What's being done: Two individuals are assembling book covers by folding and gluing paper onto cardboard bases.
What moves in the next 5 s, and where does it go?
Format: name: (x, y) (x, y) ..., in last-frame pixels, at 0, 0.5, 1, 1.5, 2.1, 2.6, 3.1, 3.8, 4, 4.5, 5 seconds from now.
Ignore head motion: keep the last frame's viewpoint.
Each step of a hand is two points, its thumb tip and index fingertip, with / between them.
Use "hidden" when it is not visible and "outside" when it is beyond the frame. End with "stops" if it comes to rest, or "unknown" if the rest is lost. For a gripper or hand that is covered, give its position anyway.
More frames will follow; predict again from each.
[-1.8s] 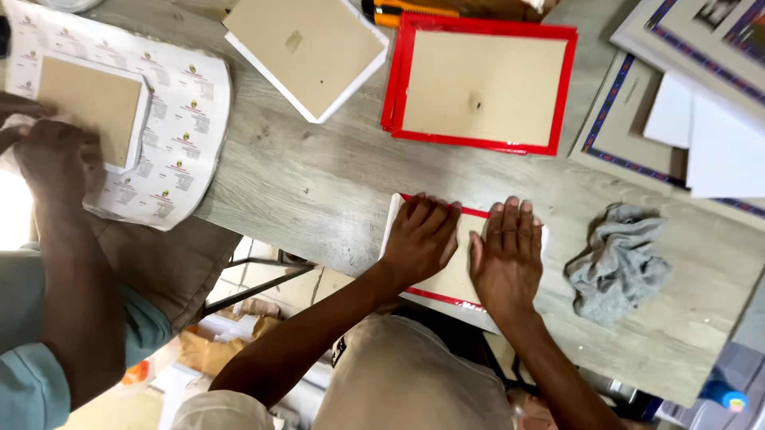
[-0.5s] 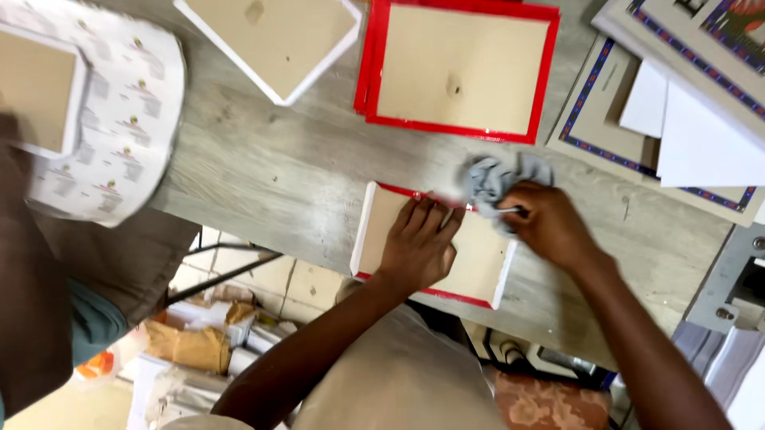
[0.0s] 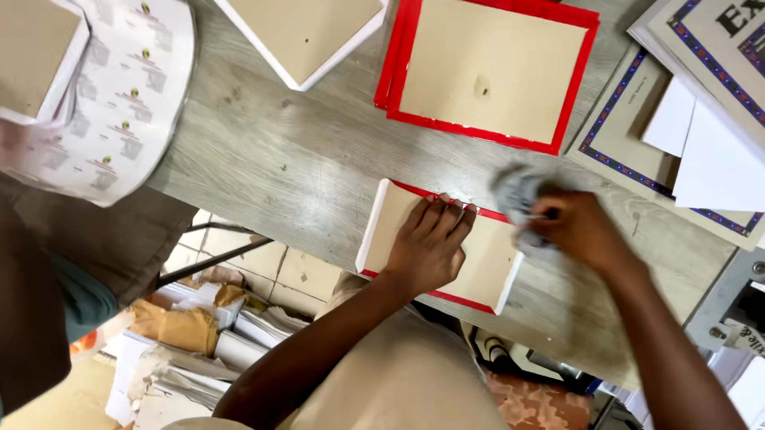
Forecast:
cardboard cover with red paper edges: (441, 247) (442, 258) (437, 252) (436, 257) (437, 249) (439, 249) (438, 248) (449, 276) (477, 288) (509, 361) (492, 365)
grey cloth rag: (524, 203) (607, 223) (468, 196) (415, 194) (436, 187) (484, 200) (645, 316) stops
left hand: (454, 240)/(471, 209) (455, 253)/(434, 200) (442, 241)/(425, 201) (436, 234)/(417, 208) (432, 225)/(416, 204) (430, 227)/(415, 204) (446, 265)/(457, 202) (442, 274)/(447, 266) (441, 244)/(443, 184) (481, 281)/(463, 270) (462, 297)/(454, 308)
right hand: (525, 229)/(536, 229) (608, 247)/(605, 245) (475, 200)/(472, 197) (434, 192)/(436, 188) (448, 196)/(449, 195) (468, 208)/(468, 205) (595, 317)/(652, 252) (527, 257)/(515, 235) (531, 250)/(509, 252) (503, 282)/(489, 292) (484, 292)/(476, 306)

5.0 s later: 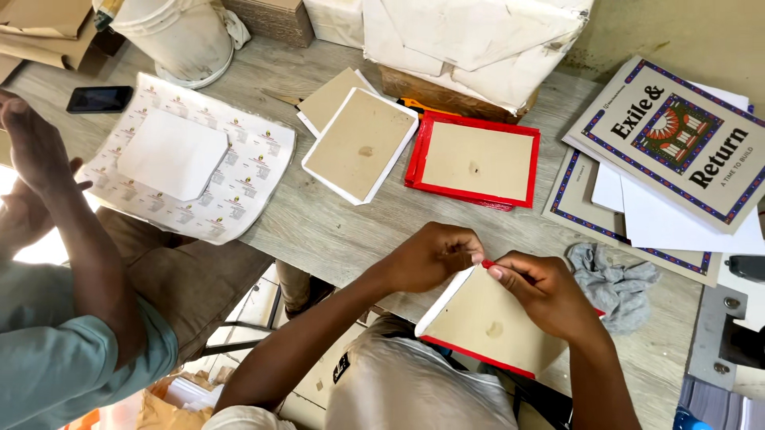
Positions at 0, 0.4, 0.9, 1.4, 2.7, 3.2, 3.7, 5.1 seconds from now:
cardboard cover with red paper edges: (508, 320) (523, 330) (522, 322) (519, 326) (455, 279) (434, 274) (411, 285) (432, 268)
left hand: (479, 257)/(474, 268) (479, 260)/(475, 264) (479, 267)/(480, 277) (487, 273)/(483, 286) (455, 252)/(432, 272) (447, 241)/(434, 261) (427, 225)/(418, 251) (404, 201)/(415, 211)
right hand: (496, 272)/(492, 287) (499, 266)/(495, 283) (496, 272)/(494, 291) (505, 282)/(505, 302) (508, 255)/(497, 236) (445, 232)/(457, 242) (441, 230)/(448, 236) (489, 235)/(482, 227)

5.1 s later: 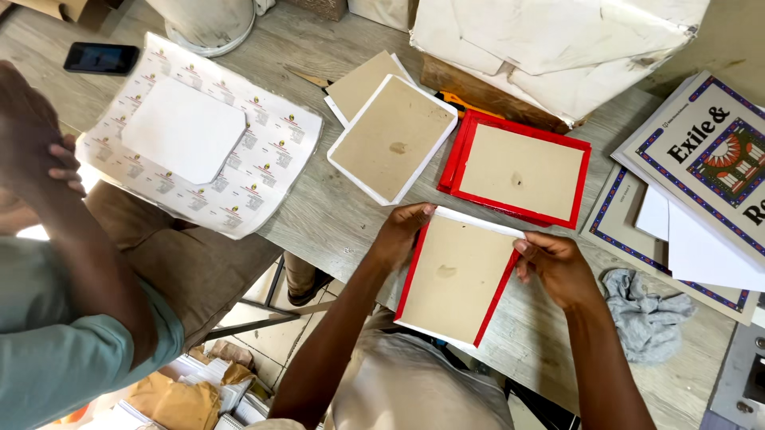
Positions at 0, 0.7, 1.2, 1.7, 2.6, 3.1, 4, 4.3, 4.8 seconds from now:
grey cloth rag: (643, 315) (643, 315) (643, 315) (643, 315) (643, 315) (465, 216) (546, 241) (508, 231) (444, 209)
left hand: (435, 204)/(446, 215) (432, 216)/(437, 226) (440, 235)/(441, 226) (454, 248)/(458, 233) (464, 258)/(469, 237) (465, 256)/(464, 246) (465, 257)/(458, 234) (464, 263)/(448, 235) (458, 259)/(447, 240)
right hand: (521, 247)/(513, 237) (519, 247)/(514, 242) (513, 238)/(510, 230) (478, 253)/(494, 236) (595, 318)/(637, 299) (465, 232)/(459, 234) (566, 267)/(570, 277) (516, 253)/(517, 252) (447, 229)/(452, 233)

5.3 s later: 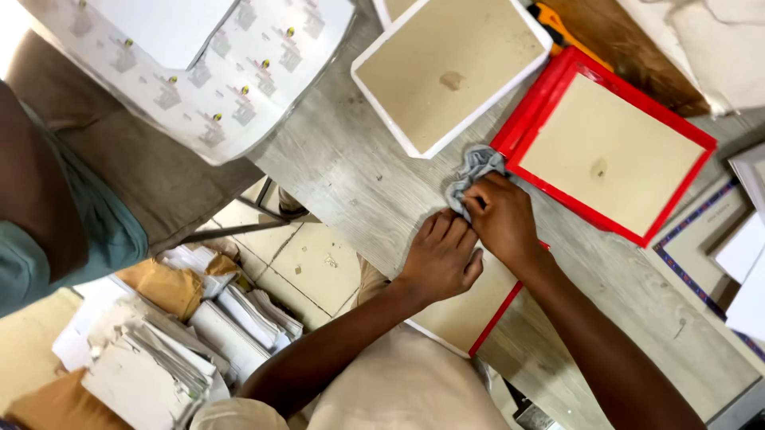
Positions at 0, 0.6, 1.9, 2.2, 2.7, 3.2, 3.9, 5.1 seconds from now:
cardboard cover with red paper edges: (476, 284) (472, 295) (467, 295) (523, 352) (563, 383) (560, 395) (565, 390) (513, 347)
grey cloth rag: (475, 177) (658, 353) outside stops
left hand: (482, 253)/(471, 232) (397, 286)/(390, 294) (374, 282)/(379, 285) (487, 321)/(493, 315) (534, 321)/(513, 330) (540, 323)/(521, 311) (523, 316)/(513, 322) (502, 336)/(447, 342)
right hand: (465, 199)/(470, 202) (664, 374)/(662, 356) (592, 355)/(597, 299) (513, 314)/(503, 281) (544, 323)/(528, 323) (559, 323)/(540, 315) (555, 339)/(538, 331) (634, 359)/(621, 305)

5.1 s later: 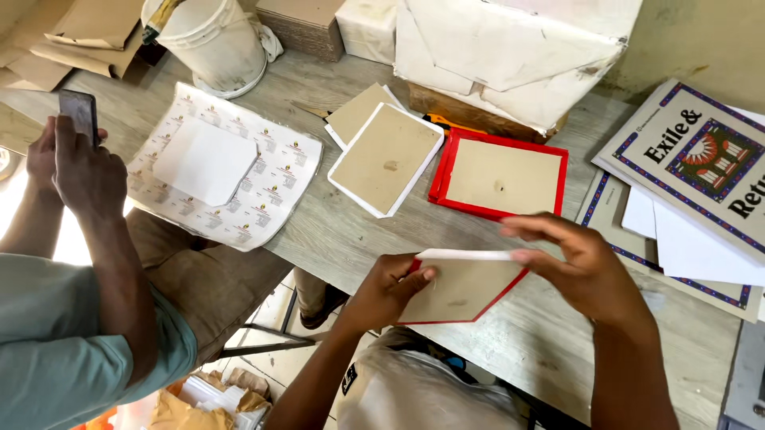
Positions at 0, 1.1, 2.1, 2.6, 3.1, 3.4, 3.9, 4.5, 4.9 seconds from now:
cardboard cover with red paper edges: (457, 287) (412, 303) (421, 276) (424, 285) (426, 289) (448, 297) (457, 292) stops
left hand: (435, 267)/(403, 285) (417, 245)/(416, 267) (376, 212)/(393, 230) (392, 228)/(400, 231) (399, 229)/(410, 227) (415, 239)/(422, 235) (428, 249)/(429, 234) (456, 255)/(464, 238) (459, 257)/(465, 244)
right hand: (516, 252)/(505, 229) (425, 240)/(439, 246) (459, 277)/(469, 295) (485, 262)/(472, 265) (480, 259)/(474, 260) (491, 250)/(487, 246) (499, 242)/(494, 236) (459, 260)/(479, 240) (468, 264)/(473, 257)

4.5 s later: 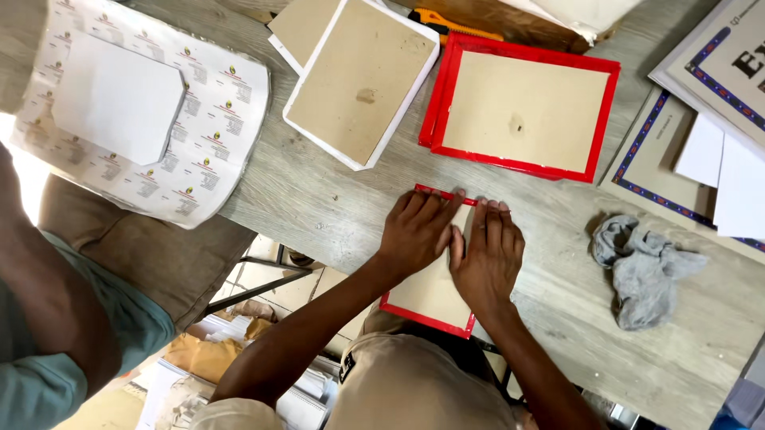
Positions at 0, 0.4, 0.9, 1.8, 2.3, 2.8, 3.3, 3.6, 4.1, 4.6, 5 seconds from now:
grey cloth rag: (642, 268) (642, 268) (640, 247) (509, 191) (525, 201) (558, 230) (528, 219) (485, 210) (473, 210) (573, 274) (648, 313)
left hand: (451, 220)/(461, 196) (454, 224)/(462, 206) (451, 232)/(470, 208) (453, 229)/(463, 214) (453, 229)/(457, 213) (452, 229)/(453, 205) (452, 233)/(429, 197) (443, 233)/(426, 204) (443, 232)/(426, 213) (456, 236)/(432, 191) (434, 226)/(412, 197)
right hand: (455, 226)/(481, 201) (465, 226)/(473, 217) (620, 250)/(614, 243) (487, 214)/(489, 217) (505, 225)/(503, 227) (524, 233)/(544, 204) (484, 209)/(479, 206) (440, 195)/(435, 192) (425, 188)/(422, 186) (604, 273)/(580, 234) (560, 245)/(576, 224)

